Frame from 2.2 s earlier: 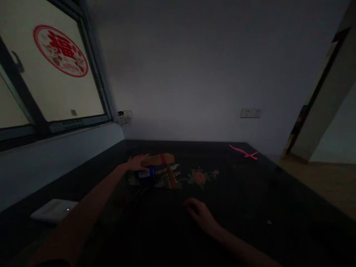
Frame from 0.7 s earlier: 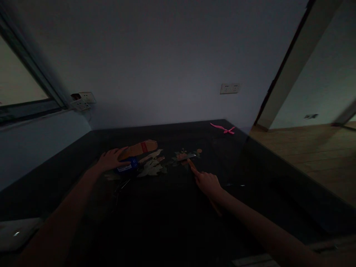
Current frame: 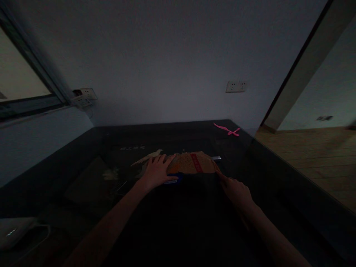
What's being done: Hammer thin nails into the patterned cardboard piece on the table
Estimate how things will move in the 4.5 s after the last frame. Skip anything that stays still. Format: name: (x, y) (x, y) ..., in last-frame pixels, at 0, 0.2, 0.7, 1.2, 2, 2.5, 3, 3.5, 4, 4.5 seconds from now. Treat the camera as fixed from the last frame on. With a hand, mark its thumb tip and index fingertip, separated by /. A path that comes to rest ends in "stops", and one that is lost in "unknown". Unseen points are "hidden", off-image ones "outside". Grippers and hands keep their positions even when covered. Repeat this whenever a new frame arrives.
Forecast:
wooden-handled claw hammer: (227, 184) (232, 186) stops
patterned cardboard piece: (186, 163) (195, 171) (192, 172) stops
small blue box: (172, 179) (180, 187) stops
thin nail: hidden hidden hidden hidden hidden hidden hidden (158, 213) (154, 204) (151, 199)
left hand: (177, 179)/(174, 155) (185, 187)/(183, 159) (134, 183)/(138, 170) (121, 200)/(128, 186) (152, 227)/(169, 207) (178, 225)/(195, 213) (166, 209)/(173, 205) (157, 218)/(155, 215) (153, 208)/(155, 206) (153, 200)/(154, 202)
right hand: (222, 182)/(218, 174) (227, 182)/(224, 182) stops

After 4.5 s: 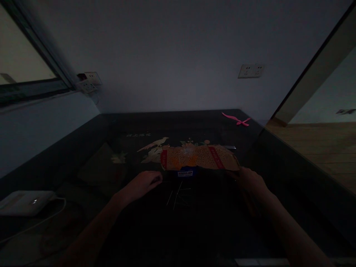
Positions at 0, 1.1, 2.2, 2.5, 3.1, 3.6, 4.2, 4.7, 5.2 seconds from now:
wooden-handled claw hammer: (240, 175) (243, 174) (243, 173) (243, 168) (217, 156) (204, 157) (204, 158) (204, 163) (201, 167)
thin nail: (158, 181) (157, 194) (178, 151) (179, 152) (178, 152) (178, 152) stops
left hand: (160, 182)/(161, 184) (158, 189)/(158, 189) (177, 146)/(178, 146) (177, 149)/(179, 147) (176, 149)/(178, 149) stops
right hand: (229, 171)/(233, 172) (232, 175)/(232, 164) (239, 174)/(236, 166) (238, 167)/(237, 157) (215, 162)/(209, 149) (199, 166)/(193, 151) (202, 171)/(196, 153) (200, 171)/(196, 155) (199, 174)/(193, 157)

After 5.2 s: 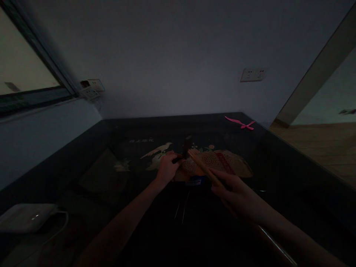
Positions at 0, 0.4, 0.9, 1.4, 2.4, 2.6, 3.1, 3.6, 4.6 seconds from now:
wooden-handled claw hammer: (212, 178) (213, 179) (233, 176) (235, 177) (234, 175) (233, 175) (231, 176) (231, 173) (222, 171)
thin nail: (177, 211) (177, 211) (177, 211) (177, 211) (182, 154) (188, 156) (187, 160) (187, 164) (187, 161)
left hand: (183, 159)/(184, 159) (183, 160)/(185, 159) (185, 160)/(185, 158) (179, 191)/(178, 191) (180, 156)/(180, 154) (187, 152)/(187, 152) (187, 156)/(187, 155) (186, 158)/(187, 157) (186, 160)/(187, 159)
right hand: (211, 187)/(203, 167) (212, 189)/(205, 170) (230, 185)/(224, 171) (233, 187)/(225, 172) (232, 187)/(224, 172) (231, 186)/(224, 172) (229, 187)/(223, 173) (227, 182)/(220, 165) (220, 185)/(212, 166)

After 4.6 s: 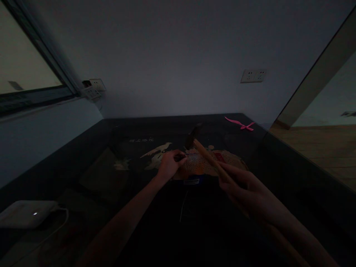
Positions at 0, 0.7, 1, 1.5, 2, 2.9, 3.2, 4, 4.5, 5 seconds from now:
wooden-handled claw hammer: (219, 170) (214, 176) (217, 175) (214, 178) (216, 177) (225, 173) (231, 172) stops
left hand: (185, 159)/(186, 158) (185, 160)/(185, 157) (185, 159)/(185, 158) (184, 160)/(185, 158) (184, 160)/(185, 158) (185, 160)/(186, 159) (186, 159)/(186, 158) (183, 209)/(184, 209) (183, 201)/(183, 201) (188, 198)/(190, 198)
right hand: (217, 184)/(210, 165) (215, 187)/(208, 169) (216, 187)/(209, 169) (214, 189)/(208, 170) (215, 190)/(208, 170) (223, 184)/(217, 166) (228, 180)/(222, 166) (229, 183)/(222, 167) stops

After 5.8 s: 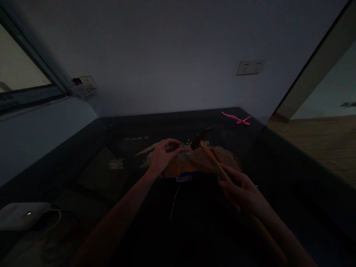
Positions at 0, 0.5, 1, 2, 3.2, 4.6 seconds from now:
wooden-handled claw hammer: (221, 171) (219, 170) (220, 162) (213, 167) (213, 169) (220, 168)
left hand: (181, 149)/(180, 145) (181, 153)/(181, 151) (182, 155)/(182, 154) stops
right hand: (217, 180)/(213, 164) (217, 180)/(213, 165) (215, 175)/(210, 153) (207, 181)/(205, 160) (209, 184)/(205, 164) (217, 179)/(212, 162)

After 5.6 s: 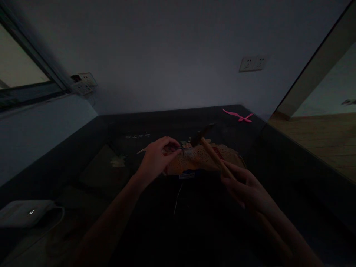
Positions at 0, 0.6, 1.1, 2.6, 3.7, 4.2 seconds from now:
wooden-handled claw hammer: (223, 168) (227, 167) (227, 167) (224, 168) (215, 169) (216, 163)
thin nail: (179, 191) hidden hidden (185, 152) stops
left hand: (180, 153)/(180, 151) (177, 189)/(176, 189) (168, 190)/(173, 191) (186, 151)/(187, 150) stops
right hand: (220, 178)/(215, 162) (224, 178)/(217, 162) (224, 177)/(218, 161) (220, 177)/(214, 162) (212, 177)/(205, 158) (213, 175)/(204, 157)

